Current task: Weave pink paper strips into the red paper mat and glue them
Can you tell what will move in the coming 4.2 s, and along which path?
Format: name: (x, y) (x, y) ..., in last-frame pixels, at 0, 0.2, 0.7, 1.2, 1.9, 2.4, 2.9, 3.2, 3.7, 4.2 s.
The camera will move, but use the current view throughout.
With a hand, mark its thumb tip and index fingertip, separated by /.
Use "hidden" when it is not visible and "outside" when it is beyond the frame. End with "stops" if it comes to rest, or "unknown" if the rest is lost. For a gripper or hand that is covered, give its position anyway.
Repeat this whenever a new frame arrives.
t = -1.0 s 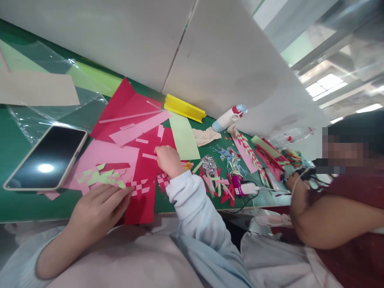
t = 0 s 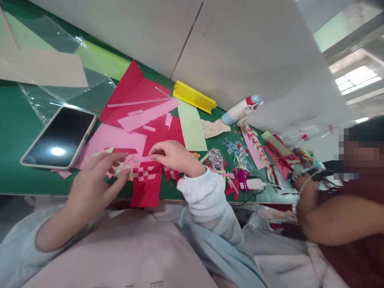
short pink paper strip: (146, 159) (136, 173) (136, 191) (136, 191) (135, 191) (134, 187) (133, 188) (133, 186) (137, 187) (139, 187)
left hand: (128, 169)/(127, 160) (135, 174)/(133, 171) (133, 192)/(132, 197) (133, 192)/(132, 197) (131, 192)/(131, 198) (128, 183)/(130, 193) (134, 189)/(133, 193) (136, 193)/(136, 189) (137, 187)/(135, 194) (135, 187)/(133, 192)
right hand: (152, 156)/(150, 158) (144, 169)/(140, 172) (136, 191)/(138, 191) (132, 191)/(137, 191) (128, 194)/(134, 192) (132, 188)/(138, 186) (134, 187)/(138, 186) (137, 184)/(141, 185) (137, 186)/(139, 187) (136, 186)/(137, 189)

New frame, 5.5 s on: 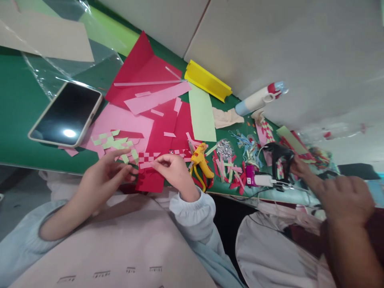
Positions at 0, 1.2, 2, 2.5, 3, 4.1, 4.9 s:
yellow hot glue gun: (201, 159) hidden hidden (160, 159) (153, 156) stops
left hand: (132, 168)/(131, 153) (136, 167)/(137, 164) (125, 156)/(127, 143) (115, 160)/(122, 155) (118, 164)/(124, 158) stops

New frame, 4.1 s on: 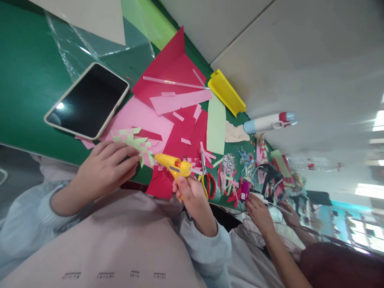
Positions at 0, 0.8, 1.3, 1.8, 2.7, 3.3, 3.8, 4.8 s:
yellow hot glue gun: (174, 165) (174, 164) (174, 164) (186, 163) (187, 165) (211, 171) (185, 168) (181, 167)
left hand: (134, 165)/(140, 160) (135, 165)/(140, 159) (133, 164)/(140, 158) (133, 165)/(142, 159) (134, 163)/(140, 158) (134, 165)/(140, 158) (143, 175)/(152, 170) (149, 178)/(157, 171)
right hand: (178, 174)/(175, 191) (177, 174)/(170, 183) (178, 173)/(171, 183) (192, 171)/(176, 178) (193, 172)/(179, 178) (218, 180)/(192, 183) (191, 175)/(180, 184) (186, 174)/(180, 189)

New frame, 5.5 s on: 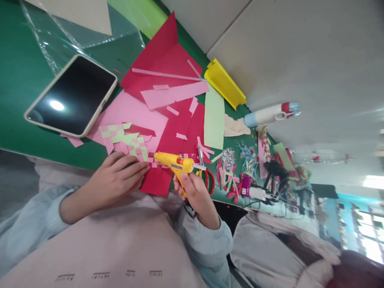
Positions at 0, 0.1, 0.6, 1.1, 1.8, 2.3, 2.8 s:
yellow hot glue gun: (176, 163) (176, 163) (176, 164) (174, 162) (203, 166) (187, 166) (205, 167)
right hand: (180, 170)/(175, 184) (181, 170)/(173, 181) (180, 171)/(172, 179) (180, 170)/(171, 180) (213, 174)/(187, 179) (193, 173)/(178, 181) (215, 175)/(191, 178)

